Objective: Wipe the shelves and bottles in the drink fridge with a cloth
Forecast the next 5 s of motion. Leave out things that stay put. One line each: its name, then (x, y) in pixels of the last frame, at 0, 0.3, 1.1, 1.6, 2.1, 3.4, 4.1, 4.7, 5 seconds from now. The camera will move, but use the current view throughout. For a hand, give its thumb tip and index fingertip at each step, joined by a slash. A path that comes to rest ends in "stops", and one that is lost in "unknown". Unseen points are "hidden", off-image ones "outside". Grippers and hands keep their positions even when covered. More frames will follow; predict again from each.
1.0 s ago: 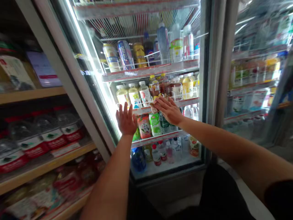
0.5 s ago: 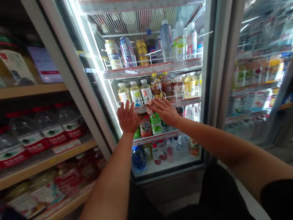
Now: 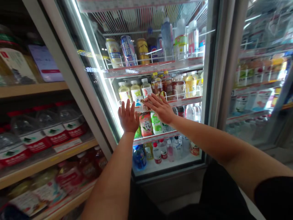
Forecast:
beige patterned cloth: (146, 106) (142, 112) (149, 111) (153, 112) (159, 111) (167, 113) stops
right hand: (155, 108)/(143, 102) (152, 113)/(140, 110) (156, 111)/(147, 107) (162, 116)/(151, 113) (166, 114)/(156, 109) (172, 114)/(164, 110) (170, 110)/(163, 105) (170, 112)/(162, 107) (170, 114)/(162, 110)

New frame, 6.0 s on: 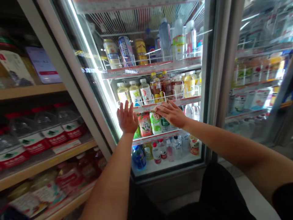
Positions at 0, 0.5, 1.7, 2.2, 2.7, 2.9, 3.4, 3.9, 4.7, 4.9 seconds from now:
beige patterned cloth: (157, 113) (160, 109) (170, 83) (152, 95) (141, 100) (146, 98) (157, 97) (155, 83) (163, 87) (158, 83)
left hand: (134, 113)/(132, 103) (134, 113)/(132, 103) (134, 114)/(132, 103) (134, 113)/(132, 103) (136, 113)/(132, 102) (149, 113)/(150, 103) (157, 108)/(160, 96) (149, 84)/(147, 78) (159, 95)/(164, 85) (157, 94)/(158, 80)
right hand: (163, 115)/(154, 111) (165, 111)/(156, 107) (176, 87)/(170, 75) (159, 101)/(149, 92) (152, 103)/(138, 93) (154, 101)/(144, 88) (176, 108)/(176, 87) (178, 113)/(177, 90) stops

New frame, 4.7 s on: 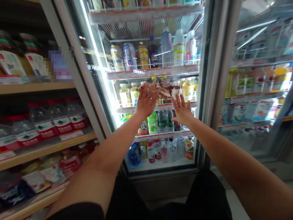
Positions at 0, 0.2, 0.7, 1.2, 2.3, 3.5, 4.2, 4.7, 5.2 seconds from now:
beige patterned cloth: (158, 91) (154, 88) (146, 90) (127, 86) (143, 111) (153, 126) (154, 118) (156, 122) (158, 125)
left hand: (154, 99)/(159, 89) (152, 97)/(154, 85) (148, 102)/(149, 91) (138, 98)/(134, 86) (146, 119)/(145, 109) (150, 128)/(155, 124) (152, 121)/(156, 119) (154, 125)/(158, 122) (155, 128)/(159, 125)

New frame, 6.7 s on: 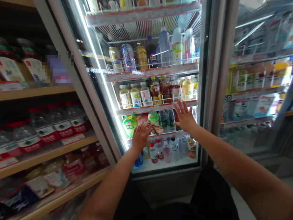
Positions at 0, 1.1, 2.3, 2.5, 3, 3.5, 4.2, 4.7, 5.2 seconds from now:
beige patterned cloth: (152, 128) (145, 114) (152, 103) (156, 97) (163, 100) (174, 105) (170, 110) (167, 110) (172, 107)
left hand: (149, 132)/(153, 128) (142, 120)/(145, 116) (147, 108)/(151, 103) (150, 104)/(155, 99) (156, 105)/(161, 100) (168, 108)/(172, 105) (166, 112)/(171, 103) (167, 114)/(168, 107) (152, 112)/(153, 102)
right hand: (175, 122)/(174, 103) (175, 122)/(174, 103) (175, 122)/(175, 104) (175, 122)/(176, 104) (176, 122)/(176, 105) (178, 121)/(175, 108) (175, 116)/(170, 106) (171, 115)/(165, 106) (178, 111)/(174, 104)

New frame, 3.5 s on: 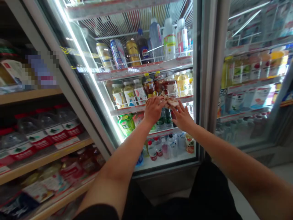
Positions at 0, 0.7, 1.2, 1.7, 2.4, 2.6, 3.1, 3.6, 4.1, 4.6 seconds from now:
beige patterned cloth: (168, 102) (164, 107) (161, 108) (166, 104) (166, 105) (167, 95) (166, 99) (163, 96) (161, 101) (161, 105)
left hand: (162, 105)/(166, 102) (161, 110)/(165, 100) (161, 111)/(162, 105) (146, 111)/(147, 101) (146, 112)/(146, 103) stops
right hand: (173, 118)/(169, 105) (170, 113)/(164, 103) (166, 112)/(159, 104) (173, 108)/(168, 101) (173, 109)/(165, 103) (176, 100)/(168, 91) (172, 101)/(166, 96) (170, 102)/(163, 93) (171, 103)/(159, 97) (165, 105)/(158, 104)

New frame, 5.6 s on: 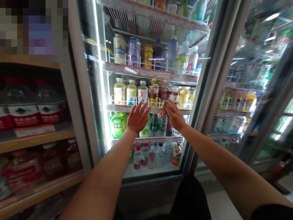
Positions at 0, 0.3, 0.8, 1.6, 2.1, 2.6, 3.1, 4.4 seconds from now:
beige patterned cloth: (162, 110) (160, 108) (157, 104) (162, 108) (165, 104) (164, 104) (161, 109) (165, 105)
left hand: (147, 116)/(151, 107) (147, 116)/(151, 107) (147, 116)/(152, 107) (147, 116)/(151, 107) (147, 116)/(151, 107) (147, 116)/(151, 107) (147, 117)/(151, 107) (133, 112)/(135, 101)
right hand: (168, 112)/(161, 105) (167, 110)/(161, 101) (163, 105)/(155, 98) (166, 109)/(159, 107) (170, 107)/(163, 103) (170, 107)/(163, 100) (167, 110)/(160, 104) (170, 109)/(164, 100)

